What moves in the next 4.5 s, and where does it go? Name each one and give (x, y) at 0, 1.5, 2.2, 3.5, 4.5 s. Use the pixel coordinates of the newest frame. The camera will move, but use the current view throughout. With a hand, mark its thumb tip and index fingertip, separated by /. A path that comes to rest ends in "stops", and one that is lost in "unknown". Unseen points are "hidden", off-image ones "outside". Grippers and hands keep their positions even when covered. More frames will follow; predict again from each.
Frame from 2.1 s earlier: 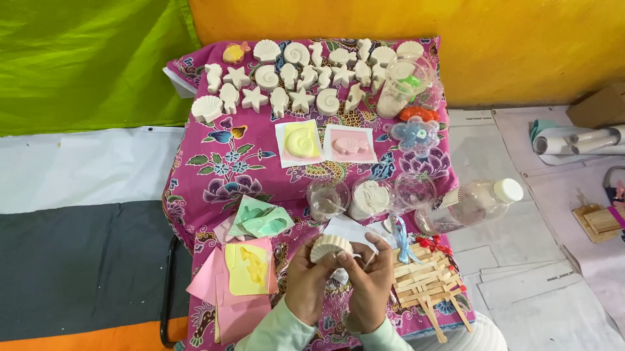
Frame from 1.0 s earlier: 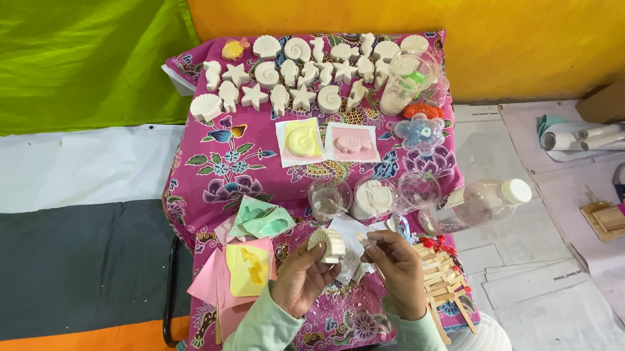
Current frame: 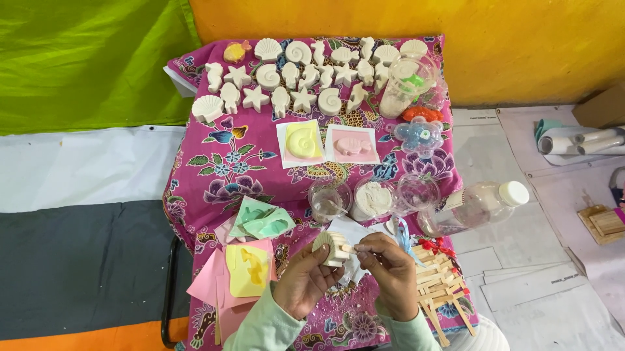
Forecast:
left hand: (323, 250)/(330, 244) (322, 246)/(337, 245) (322, 246)/(337, 246) (325, 246)/(343, 247) (319, 246)/(332, 246)

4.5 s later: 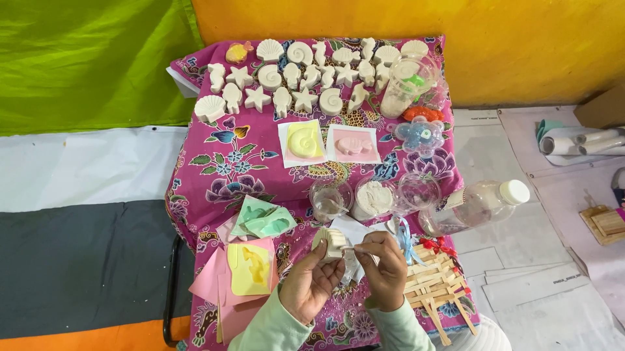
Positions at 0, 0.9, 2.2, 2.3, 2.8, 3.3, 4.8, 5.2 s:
white scallop shell plaster cast: (331, 244) (332, 249) (339, 256) (339, 255) (338, 255) (336, 252) (332, 253) (320, 249)
small wooden scraping stick: (351, 250) (365, 248) (361, 255) (362, 253) (363, 256) (360, 260) (371, 251) (374, 246)
left hand: (320, 245)/(332, 245) (324, 250)/(335, 243) (335, 258)/(341, 240) (334, 256)/(341, 240) (332, 256)/(340, 241) (330, 253)/(339, 245) (329, 256)/(331, 237) (318, 254)/(313, 233)
right hand: (354, 254)/(355, 248) (369, 258)/(369, 249) (364, 263)/(366, 254) (365, 262)/(367, 251) (366, 265)/(368, 255) (363, 268)/(365, 260) (370, 265)/(374, 252) (372, 253)/(369, 244)

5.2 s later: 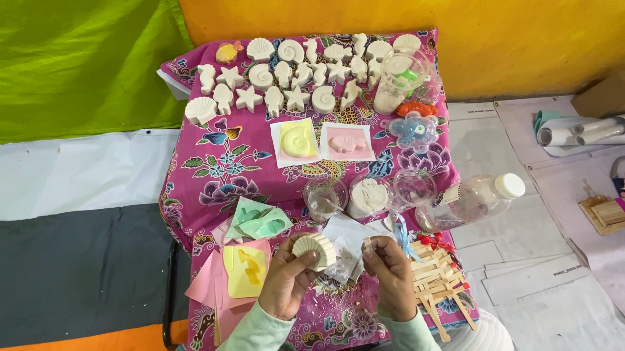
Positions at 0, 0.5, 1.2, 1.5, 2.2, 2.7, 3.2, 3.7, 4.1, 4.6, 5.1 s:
white scallop shell plaster cast: (314, 252) (313, 252) (319, 250) (323, 254) (323, 252) (324, 253) (324, 252) (323, 251) (326, 257) stops
small wooden scraping stick: (369, 247) (373, 244) (349, 255) (342, 251) (343, 253) stops
left hand: (313, 257)/(307, 235) (311, 257)/(307, 237) (313, 252)/(318, 233) (318, 255)/(320, 233) (317, 254)/(324, 238) stops
right hand: (367, 254)/(364, 244) (365, 250)/(367, 244) (354, 261)/(354, 248) (347, 260)/(347, 250) (347, 263)/(347, 252) (348, 265)/(346, 255) (350, 264)/(349, 253) stops

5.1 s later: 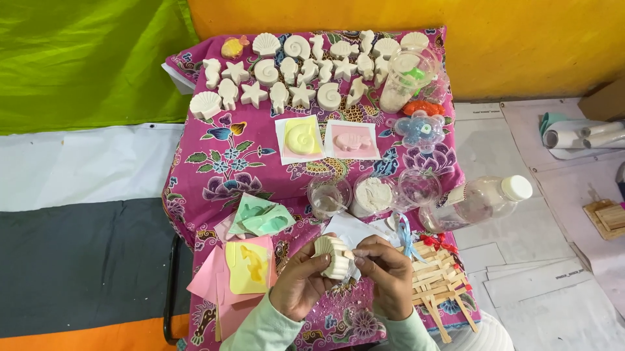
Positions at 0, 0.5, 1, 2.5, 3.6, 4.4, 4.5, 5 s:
white scallop shell plaster cast: (332, 257) (332, 254) (330, 259) (307, 225) (312, 231) stops
small wooden scraping stick: (352, 255) (351, 259) (356, 253) (321, 224) stops
left hand: (326, 259)/(333, 238) (326, 255)/(335, 237) (324, 261)/(333, 237) (302, 231)/(310, 201) (306, 232)/(320, 203) stops
right hand: (358, 263)/(356, 254) (356, 267)/(355, 259) (360, 263)/(361, 254) (328, 233)/(326, 224) stops

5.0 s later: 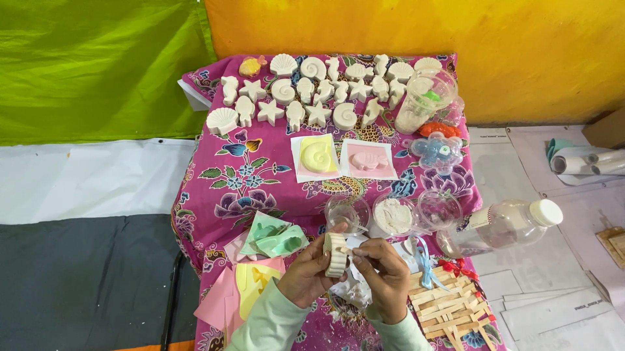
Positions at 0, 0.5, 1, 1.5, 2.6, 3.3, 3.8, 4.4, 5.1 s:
left hand: (328, 255)/(343, 227) (329, 254)/(342, 226) (333, 261)/(343, 235) (334, 262)/(345, 237) (331, 259)/(342, 234) (333, 264)/(345, 237) stops

